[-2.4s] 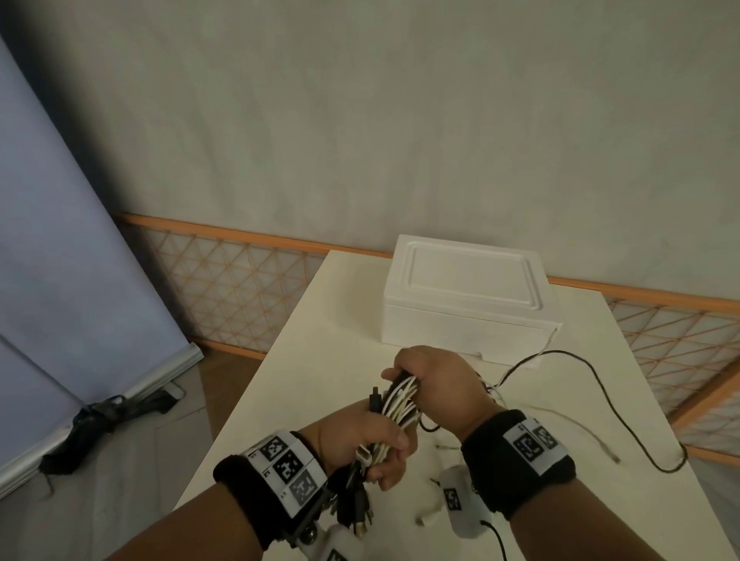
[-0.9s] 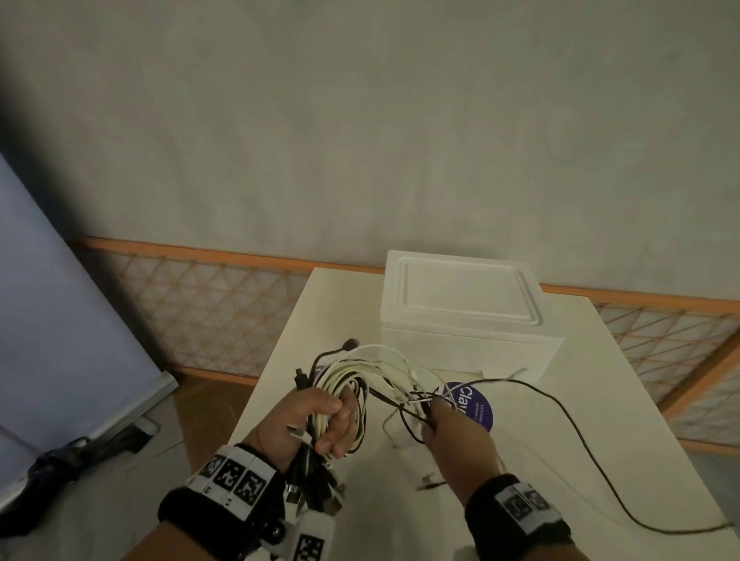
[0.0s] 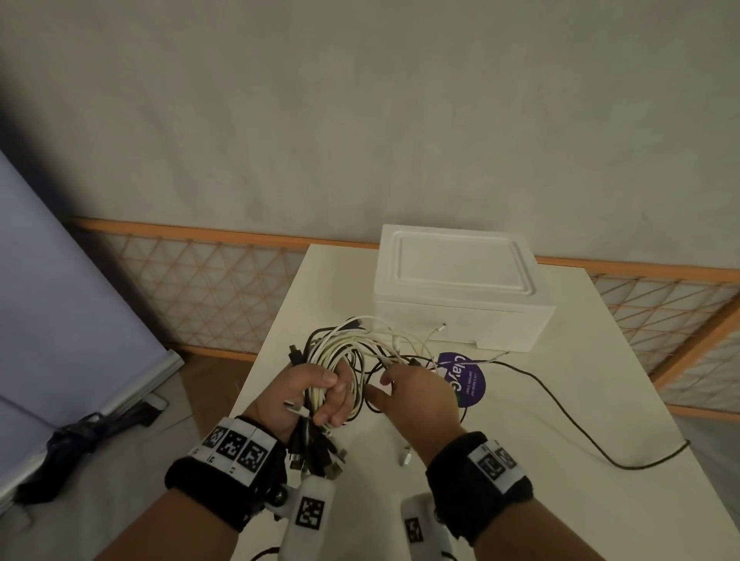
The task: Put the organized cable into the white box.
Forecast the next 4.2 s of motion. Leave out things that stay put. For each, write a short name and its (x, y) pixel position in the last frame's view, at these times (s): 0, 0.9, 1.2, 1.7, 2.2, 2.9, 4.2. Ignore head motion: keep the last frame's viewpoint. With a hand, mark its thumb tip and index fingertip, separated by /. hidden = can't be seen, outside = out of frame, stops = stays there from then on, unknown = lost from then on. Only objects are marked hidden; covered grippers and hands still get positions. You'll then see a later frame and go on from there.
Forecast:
bundle of black and white cables: (341, 376) (356, 382) (352, 379) (374, 388) (358, 384) (356, 401) (301, 384)
left hand: (346, 371)/(351, 380) (369, 384)/(369, 388) (363, 387)/(358, 388) (383, 393)/(384, 405) (368, 392)/(368, 403) (369, 410)/(368, 412) (309, 374)/(317, 384)
right hand: (362, 383)/(381, 383) (378, 397)/(376, 388) (404, 424)/(379, 410) (407, 374)/(393, 364) (444, 436)/(430, 437) (402, 369)/(392, 388) (487, 466)/(497, 402)

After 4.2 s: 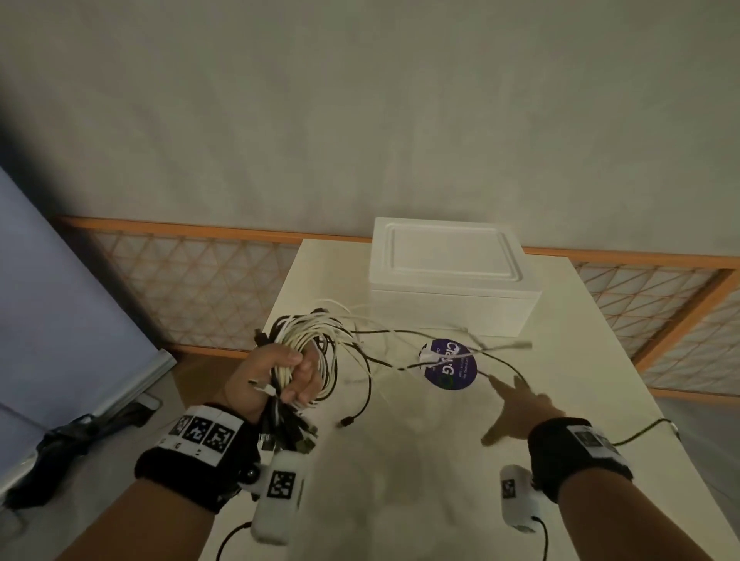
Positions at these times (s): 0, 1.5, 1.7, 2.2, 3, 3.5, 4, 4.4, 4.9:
bundle of black and white cables: (306, 361) (372, 375) (363, 367) (377, 376) (363, 366) (350, 366) (325, 383) (361, 407) (386, 406)
left hand: (313, 352)/(322, 361) (389, 395)/(384, 391) (371, 395)/(367, 389) (388, 402)/(393, 394) (381, 363)/(379, 316) (372, 373)/(373, 324) (357, 394)/(347, 394) (375, 371)/(389, 402) (398, 427)/(408, 421)
right hand: (481, 441)/(489, 382) (374, 384)/(357, 331) (398, 378)/(397, 367) (380, 351)/(390, 357) (366, 385)/(357, 368) (385, 400)/(383, 396) (390, 460)/(398, 441) (387, 376)/(378, 371) (378, 375)/(365, 366)

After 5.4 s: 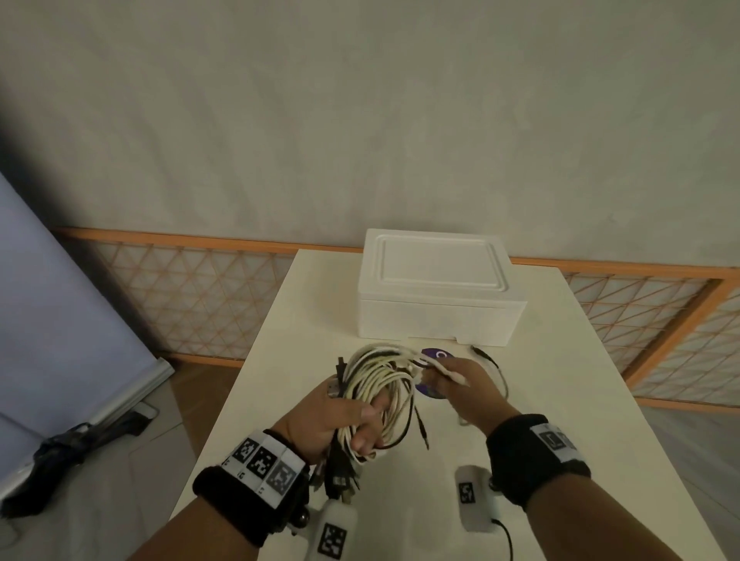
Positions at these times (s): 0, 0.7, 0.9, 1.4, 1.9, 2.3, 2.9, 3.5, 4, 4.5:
bundle of black and white cables: (376, 399) (371, 407) (379, 406) (381, 404) (381, 406) (387, 405) (375, 394) (388, 392) (383, 390) (357, 366)
left hand: (382, 409)/(385, 409) (396, 409)/(396, 412) (393, 429)/(386, 429) (394, 431)/(383, 431) (394, 439)/(383, 436) (397, 441)/(403, 430) (381, 403)/(380, 399) (403, 395)/(405, 387) (393, 374)/(404, 370) (377, 345)/(379, 317)
right hand: (418, 372)/(428, 387) (384, 394)/(365, 367) (386, 386)/(370, 369) (418, 363)/(403, 324) (408, 395)/(398, 390) (405, 380)/(393, 365) (408, 349)/(402, 319) (409, 337)/(380, 349) (396, 335)/(370, 351) (372, 405)/(362, 406)

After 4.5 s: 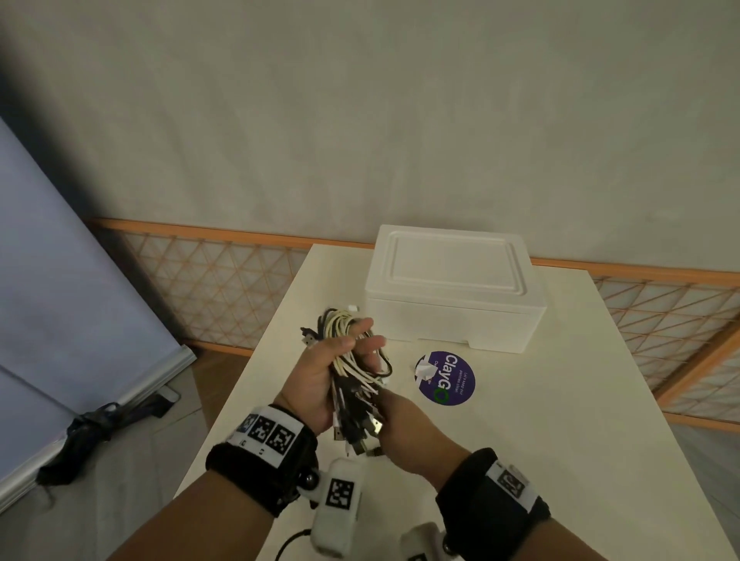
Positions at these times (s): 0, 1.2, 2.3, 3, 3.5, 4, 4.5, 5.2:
bundle of black and white cables: (350, 370) (375, 418) (347, 385) (364, 399) (366, 434) (374, 416) (397, 372) (387, 370)
left hand: (366, 351)/(377, 319) (384, 420)/(397, 417) (364, 370)/(370, 373) (378, 396)/(394, 379) (388, 411)/(402, 398) (390, 374)/(404, 390) (416, 383)/(407, 343) (396, 363)/(387, 341)
right hand: (367, 411)/(356, 410) (371, 365)/(364, 355) (367, 431)/(365, 435) (347, 441)/(375, 370) (357, 459)/(336, 379) (356, 363)/(365, 369) (371, 346)/(399, 340) (384, 328)/(397, 349)

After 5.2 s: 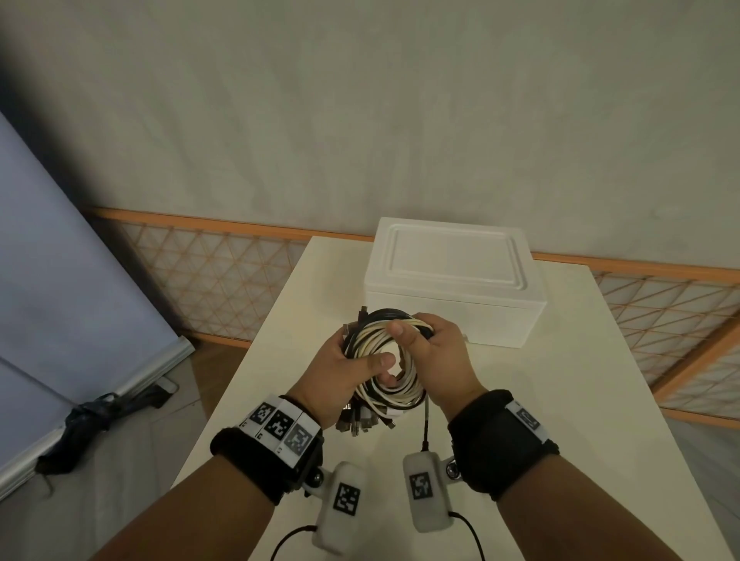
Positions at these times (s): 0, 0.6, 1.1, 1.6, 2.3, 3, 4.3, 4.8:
bundle of black and white cables: (386, 363) (360, 351) (367, 352) (362, 352) (382, 370) (388, 372) (340, 365) (372, 364)
white box drawer: (456, 317) (456, 317) (456, 317) (456, 317) (456, 317) (456, 317) (455, 324) (459, 359)
left hand: (395, 357)/(386, 334) (359, 339)/(351, 348) (361, 334)/(358, 355) (367, 357)/(367, 340) (378, 384)/(383, 351) (381, 366)/(387, 347) (329, 371)/(330, 362) (366, 361)/(367, 347)
right hand: (384, 321)/(397, 342) (406, 407)/(383, 398) (373, 398)/(373, 402) (363, 382)/(363, 393) (378, 320)/(381, 338) (393, 321)/(392, 337) (445, 322)/(444, 327) (428, 346)/(435, 356)

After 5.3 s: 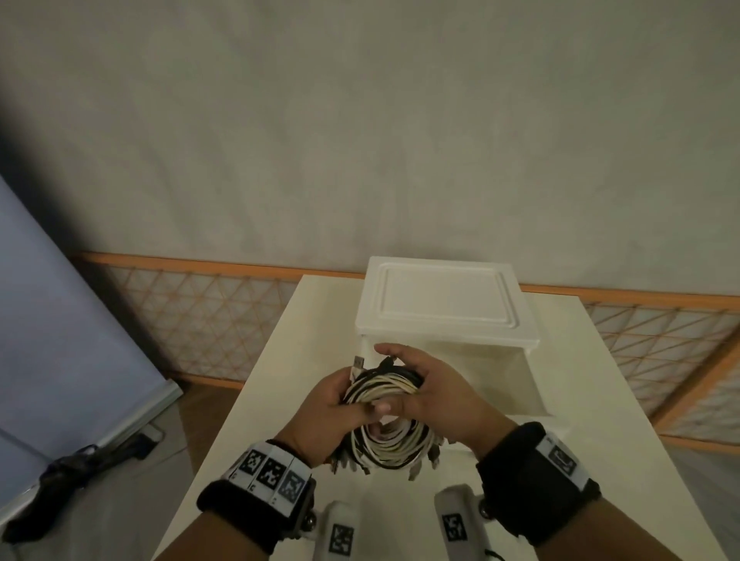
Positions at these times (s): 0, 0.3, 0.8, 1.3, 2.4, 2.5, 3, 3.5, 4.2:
bundle of black and white cables: (387, 416) (411, 359) (414, 356) (401, 374) (402, 368) (412, 360) (412, 360) (412, 360) hidden
white box drawer: (468, 405) (468, 405) (468, 405) (468, 405) (468, 405) (468, 405) (448, 423) (446, 385) (441, 352)
left hand: (389, 405)/(384, 385) (404, 351)/(392, 333) (400, 386)/(390, 366) (390, 412)/(394, 420) (394, 422)/(391, 423) (400, 455)/(395, 413) (388, 462)/(388, 457) (378, 393)/(375, 393) (360, 359)/(367, 356)
right hand: (372, 407)/(375, 349) (392, 343)/(398, 325) (403, 373)/(396, 350) (385, 381)/(399, 374) (394, 377)/(378, 349) (397, 345)/(390, 330) (541, 421)/(534, 455) (558, 385)/(504, 405) (514, 339)/(496, 354)

